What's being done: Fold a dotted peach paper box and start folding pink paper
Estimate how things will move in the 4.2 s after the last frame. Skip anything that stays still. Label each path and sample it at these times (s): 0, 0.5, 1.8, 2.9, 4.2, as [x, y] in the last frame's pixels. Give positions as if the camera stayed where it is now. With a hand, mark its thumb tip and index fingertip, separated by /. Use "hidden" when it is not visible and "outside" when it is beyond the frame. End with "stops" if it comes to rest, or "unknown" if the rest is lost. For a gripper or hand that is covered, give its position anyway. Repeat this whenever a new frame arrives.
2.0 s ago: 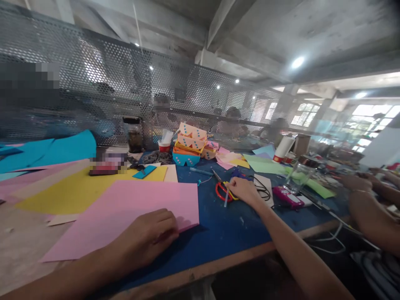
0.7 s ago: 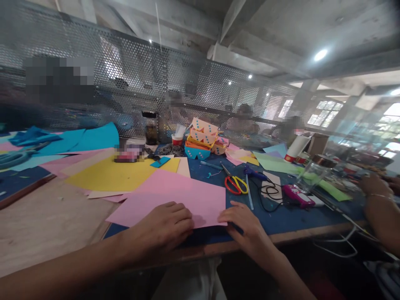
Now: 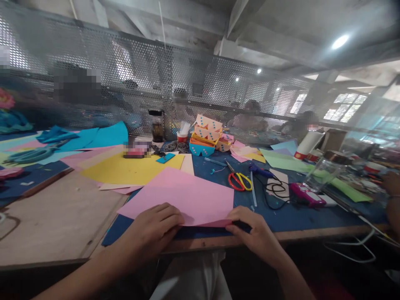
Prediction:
pink paper sheet: [183, 197] [184, 198] [184, 200] [185, 194] [186, 189]
left hand: [179, 223]/[185, 225] [178, 223]/[184, 226] [175, 210]/[173, 215] [185, 214]/[188, 202] [190, 219]/[193, 191]
right hand: [227, 225]/[227, 225] [227, 229]/[227, 229] [239, 215]/[237, 213] [241, 213]/[242, 215] [243, 216]/[239, 210]

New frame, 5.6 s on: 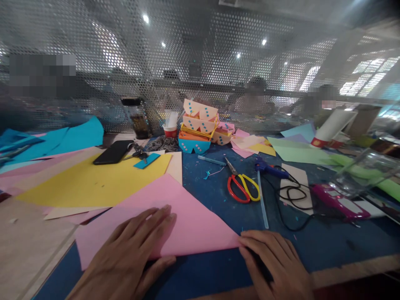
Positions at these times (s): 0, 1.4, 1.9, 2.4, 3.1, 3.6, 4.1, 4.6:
left hand: [170, 258]/[176, 215] [172, 258]/[177, 216] [181, 256]/[185, 218] [178, 256]/[186, 221] [175, 259]/[185, 220] [182, 260]/[187, 220] stops
right hand: [247, 249]/[241, 242] [247, 248]/[241, 241] [247, 247]/[241, 241] [248, 246]/[243, 237] [254, 241]/[247, 237] [253, 245]/[246, 237] stops

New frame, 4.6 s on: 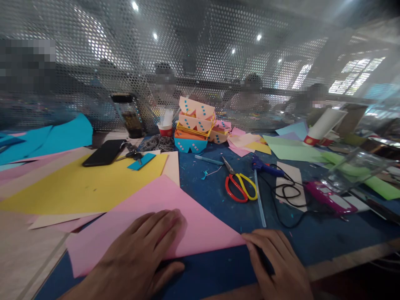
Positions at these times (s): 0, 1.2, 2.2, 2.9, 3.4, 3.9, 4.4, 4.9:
left hand: [182, 262]/[185, 222] [182, 262]/[186, 222] [181, 263]/[186, 221] [182, 269]/[191, 229] [182, 296]/[192, 229] outside/[200, 243] outside/[194, 245] outside/[193, 242]
right hand: [252, 245]/[245, 237] [250, 248]/[243, 238] [251, 256]/[242, 238] [252, 258]/[243, 240] [252, 259]/[243, 240] [251, 264]/[243, 241] [260, 270]/[251, 249] outside/[191, 251]

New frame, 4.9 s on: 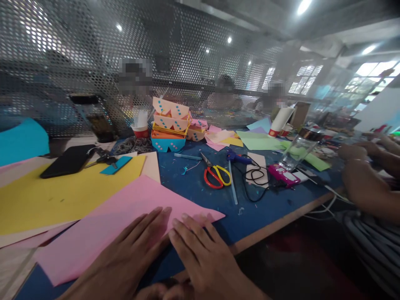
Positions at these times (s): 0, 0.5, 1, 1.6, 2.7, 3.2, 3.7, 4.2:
pink paper sheet: [136, 215] [136, 215] [136, 215] [137, 214] [139, 217] [140, 216] [142, 215] [138, 223]
left hand: [164, 294]/[175, 226] [165, 290]/[179, 230] [162, 288]/[177, 231] [161, 290]/[176, 230] [169, 295]/[182, 230] [169, 296]/[184, 234] outside/[172, 243] outside/[116, 267]
right hand: [169, 287]/[173, 234] outside/[180, 233] [192, 278]/[197, 232] [200, 272]/[201, 238] [186, 279]/[191, 230] [192, 275]/[190, 233] [192, 272]/[191, 232] [193, 266]/[191, 233]

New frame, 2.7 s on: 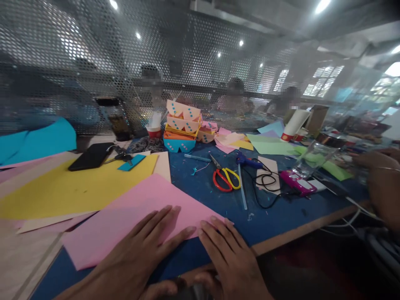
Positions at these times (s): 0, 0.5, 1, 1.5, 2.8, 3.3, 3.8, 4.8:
pink paper sheet: [152, 212] [152, 212] [154, 211] [150, 219] [149, 220] [146, 232] [141, 243] [131, 213]
left hand: [176, 292]/[191, 230] [177, 293]/[193, 234] outside/[181, 241] outside/[129, 257] outside/[123, 257] outside/[117, 271] outside/[134, 272] [119, 194]/[134, 178]
right hand: [194, 279]/[199, 230] [199, 275]/[199, 233] [199, 273]/[199, 233] [201, 267]/[199, 233] [205, 263]/[200, 234] [212, 256]/[204, 243] [210, 268]/[201, 266] [157, 161]/[165, 167]

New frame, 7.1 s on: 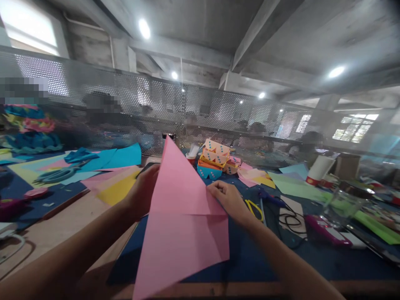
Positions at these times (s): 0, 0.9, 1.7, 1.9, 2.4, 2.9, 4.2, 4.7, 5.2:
pink paper sheet: [183, 221] [201, 227] [204, 222] [205, 220] [206, 229] [207, 236] [210, 233] [206, 233] [205, 233]
left hand: [173, 164]/[180, 173] [199, 211]/[196, 213] [190, 208]/[189, 209] [191, 208]/[189, 210] [190, 213]/[191, 218] [176, 235]/[189, 233] [171, 246]/[187, 239] [172, 249]/[185, 239] [174, 244]/[186, 239]
right hand: [207, 186]/[209, 194] [229, 223]/[228, 214] [246, 223]/[240, 222] [252, 230]/[244, 224] [252, 237]/[241, 231] [260, 245]/[246, 240] [258, 245]/[248, 241] [256, 246]/[248, 242] [254, 245]/[249, 241]

